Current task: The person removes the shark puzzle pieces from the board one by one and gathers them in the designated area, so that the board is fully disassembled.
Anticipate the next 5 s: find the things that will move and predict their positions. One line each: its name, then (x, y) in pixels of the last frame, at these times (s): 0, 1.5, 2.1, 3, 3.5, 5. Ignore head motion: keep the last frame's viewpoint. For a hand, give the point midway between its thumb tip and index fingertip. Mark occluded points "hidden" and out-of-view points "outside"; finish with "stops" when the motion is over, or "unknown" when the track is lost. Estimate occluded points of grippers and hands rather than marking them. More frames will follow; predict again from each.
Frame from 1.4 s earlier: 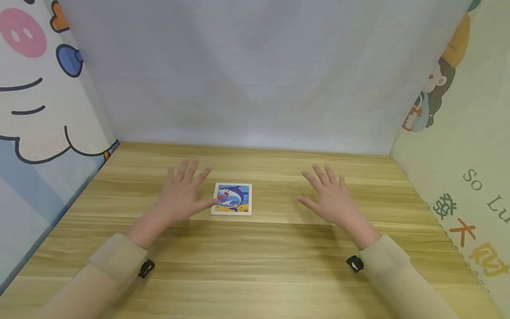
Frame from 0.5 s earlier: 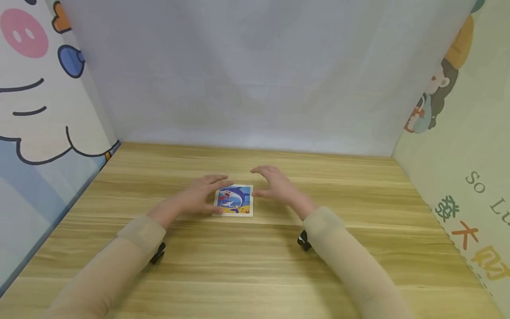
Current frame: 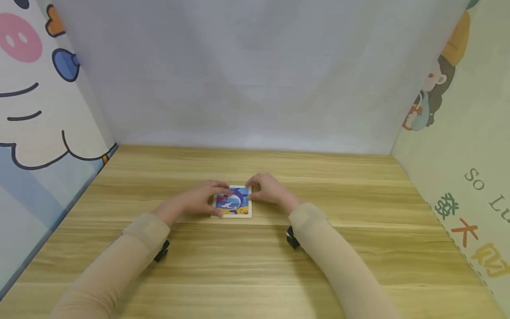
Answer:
light blue corner puzzle piece: (243, 191) (244, 189) (255, 183) (296, 182) (303, 185) hidden
right hand: (244, 190) (245, 186) (256, 178) (295, 178) (301, 181) (258, 177)

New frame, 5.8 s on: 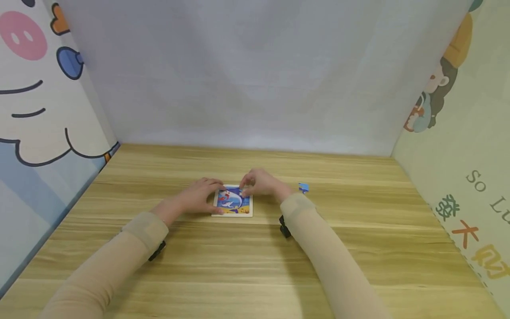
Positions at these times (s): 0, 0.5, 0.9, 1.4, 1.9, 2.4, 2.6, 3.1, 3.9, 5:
dark blue shark-fin puzzle piece: (233, 191) (233, 191) (233, 191) (235, 190) (235, 186) (251, 175) (263, 175) (283, 179) (287, 186) (287, 187)
right hand: (239, 190) (238, 191) (238, 191) (238, 189) (237, 182) (252, 174) (264, 172) (283, 176) (286, 181) (261, 173)

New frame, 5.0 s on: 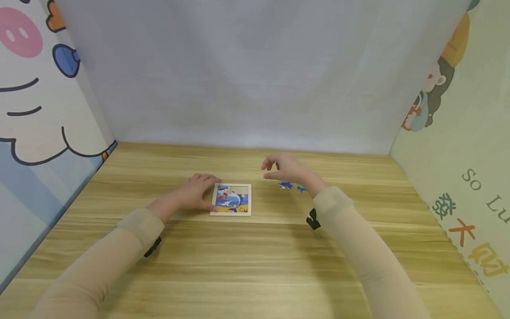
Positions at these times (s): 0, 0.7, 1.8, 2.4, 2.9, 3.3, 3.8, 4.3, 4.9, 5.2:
blue and white corner puzzle piece: (222, 190) (222, 190) (222, 190) (223, 188) (226, 184) (242, 177) (261, 176) (267, 182) stops
right hand: (260, 172) (232, 183) (226, 190) (224, 185) (229, 179) (242, 172) (259, 172) (265, 177) (265, 174) (259, 174)

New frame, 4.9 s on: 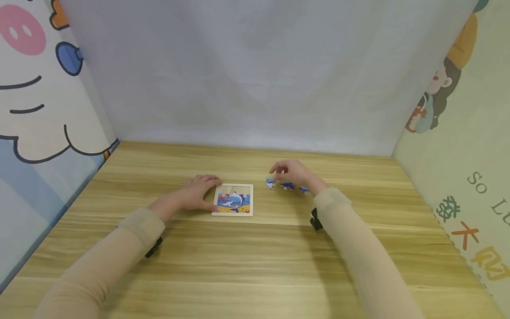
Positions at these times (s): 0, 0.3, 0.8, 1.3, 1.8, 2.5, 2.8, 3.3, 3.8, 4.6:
blue striped edge puzzle piece: (245, 199) (245, 199) (245, 199) (245, 199) (245, 200) (245, 198) (245, 197) (245, 198) (245, 199) (265, 189)
right hand: (268, 174) (261, 175) (249, 187) (245, 198) (245, 198) (245, 192) (246, 192) (245, 193) (245, 193) (266, 186)

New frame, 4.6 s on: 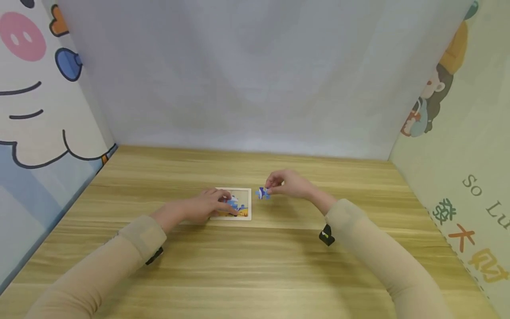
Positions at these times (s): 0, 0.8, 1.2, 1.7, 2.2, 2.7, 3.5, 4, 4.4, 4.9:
blue striped edge puzzle piece: (263, 192) (304, 202) (306, 204) stops
left hand: (227, 210) (227, 210) (228, 208) (223, 198) (221, 200) (221, 204) stops
right hand: (264, 189) (301, 197) (303, 200) (300, 199) (283, 188) (253, 189) (232, 200) (232, 199) (233, 196) (238, 190)

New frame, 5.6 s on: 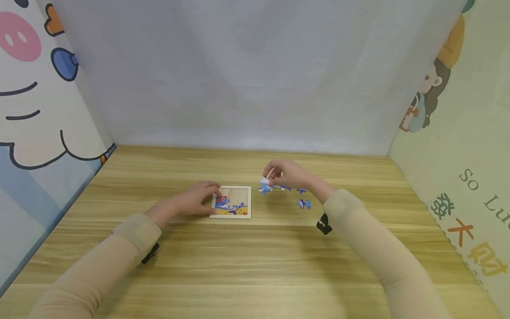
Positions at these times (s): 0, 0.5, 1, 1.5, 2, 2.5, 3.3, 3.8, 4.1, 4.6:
pale blue shark-belly puzzle piece: (265, 185) (283, 196) (286, 202) (285, 202) (284, 203) (284, 203) (284, 203) hidden hidden hidden
right hand: (262, 179) (280, 189) (282, 195) (283, 194) (278, 188) (265, 182) (236, 186) (226, 195) stops

